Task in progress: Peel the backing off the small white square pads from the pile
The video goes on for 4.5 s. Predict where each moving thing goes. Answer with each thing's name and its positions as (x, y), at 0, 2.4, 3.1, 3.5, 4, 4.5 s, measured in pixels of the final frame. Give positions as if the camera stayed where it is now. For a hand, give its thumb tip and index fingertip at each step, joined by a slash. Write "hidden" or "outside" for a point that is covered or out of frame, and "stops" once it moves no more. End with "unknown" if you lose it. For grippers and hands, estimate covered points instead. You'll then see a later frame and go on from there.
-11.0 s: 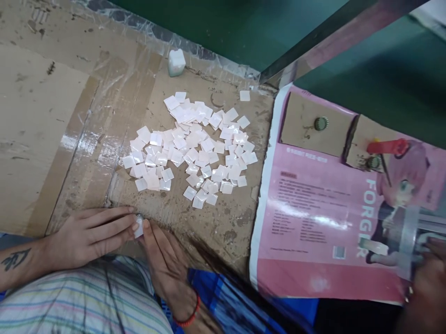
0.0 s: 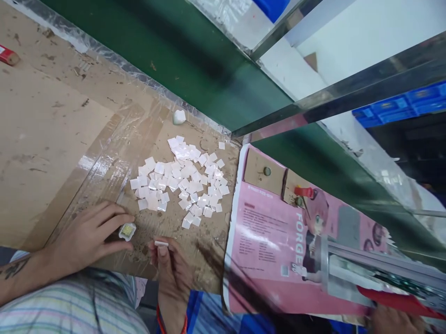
small white block with yellow centre: (127, 231) (143, 229) (140, 236) (141, 236) stops
small white square pad: (161, 243) (158, 244) (142, 233) (143, 231) stops
left hand: (129, 238)/(132, 220) (146, 230)/(144, 221) (129, 230)/(144, 226) (129, 230)/(142, 226) (130, 232)/(143, 226) (112, 244)/(135, 237)
right hand: (158, 244)/(152, 240) (158, 254)/(169, 246) (147, 257)/(138, 240) (150, 255)/(136, 244) (147, 246)/(139, 235) (147, 243)/(137, 237)

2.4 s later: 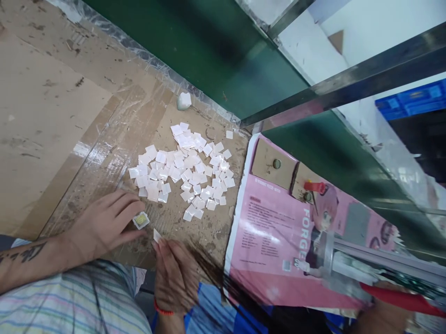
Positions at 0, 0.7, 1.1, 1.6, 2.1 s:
small white square pad: (157, 236) (141, 224) (141, 222) stops
left hand: (144, 222)/(142, 212) (126, 221)/(142, 217) (127, 220)/(141, 217) (128, 222)/(141, 217) (108, 235)/(133, 228)
right hand: (157, 246)/(167, 239) (144, 249)/(135, 231) (148, 246)/(134, 235) (145, 237)/(136, 226) (145, 234)/(135, 228)

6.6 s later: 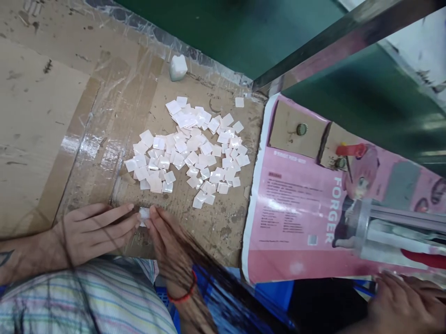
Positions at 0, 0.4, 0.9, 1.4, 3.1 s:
left hand: (109, 224)/(133, 233) (117, 236)/(135, 236) (116, 235)/(137, 233) (117, 232)/(138, 234) (131, 224)/(138, 217)

